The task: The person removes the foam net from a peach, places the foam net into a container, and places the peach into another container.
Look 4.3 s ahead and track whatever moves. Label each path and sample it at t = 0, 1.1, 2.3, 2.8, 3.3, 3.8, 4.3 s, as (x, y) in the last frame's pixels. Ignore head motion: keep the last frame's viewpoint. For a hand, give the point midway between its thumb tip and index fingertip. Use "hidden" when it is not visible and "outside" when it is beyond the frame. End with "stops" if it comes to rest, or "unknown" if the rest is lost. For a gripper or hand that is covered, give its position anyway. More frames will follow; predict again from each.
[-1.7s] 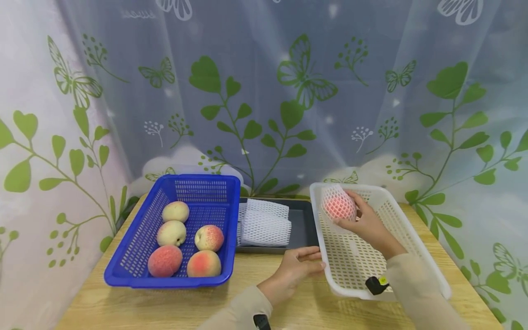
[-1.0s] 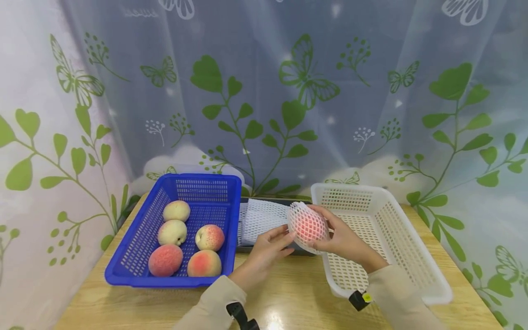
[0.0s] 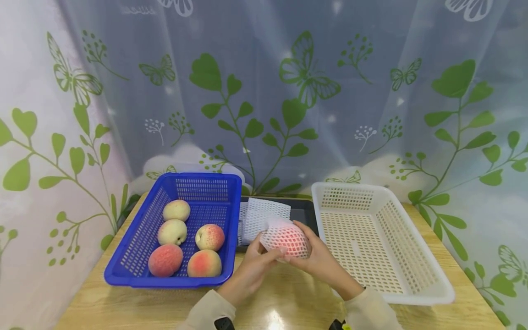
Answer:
pink-red peach: (289, 242) (280, 265) stops
white foam net sleeve: (285, 241) (276, 264) (278, 262) stops
left hand: (279, 234) (271, 258) (271, 251) (269, 244) (270, 229) (253, 216) (245, 214)
right hand: (288, 234) (279, 259) (283, 257) (284, 253) (299, 234) (320, 220) (330, 222)

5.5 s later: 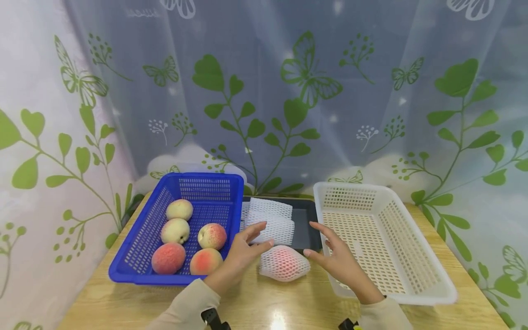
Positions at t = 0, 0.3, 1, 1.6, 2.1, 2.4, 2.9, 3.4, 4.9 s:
pink-red peach: (284, 263) (284, 263) (283, 262) (283, 262) (285, 260) (285, 257) (286, 249) (292, 246) (285, 242)
white foam net sleeve: (284, 263) (284, 263) (280, 262) (281, 262) (283, 259) (282, 257) (283, 249) (289, 246) (291, 243)
left hand: (269, 228) (274, 234) (275, 250) (276, 250) (277, 245) (276, 242) (274, 236) (276, 233) (275, 237)
right hand: (305, 232) (293, 239) (281, 256) (282, 256) (287, 253) (287, 252) (283, 244) (289, 240) (295, 236)

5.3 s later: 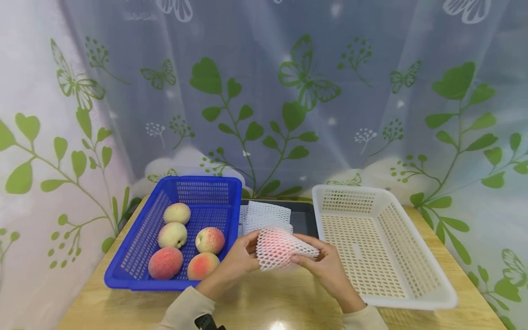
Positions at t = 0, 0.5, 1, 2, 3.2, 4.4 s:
pink-red peach: (275, 247) (271, 246) (267, 233) (216, 195) (208, 213) (211, 216)
white foam net sleeve: (283, 248) (279, 249) (281, 236) (285, 204) (262, 226) (262, 227)
left hand: (272, 241) (269, 239) (263, 227) (217, 190) (210, 207) (211, 209)
right hand: (292, 243) (294, 240) (295, 228) (299, 196) (271, 223) (273, 219)

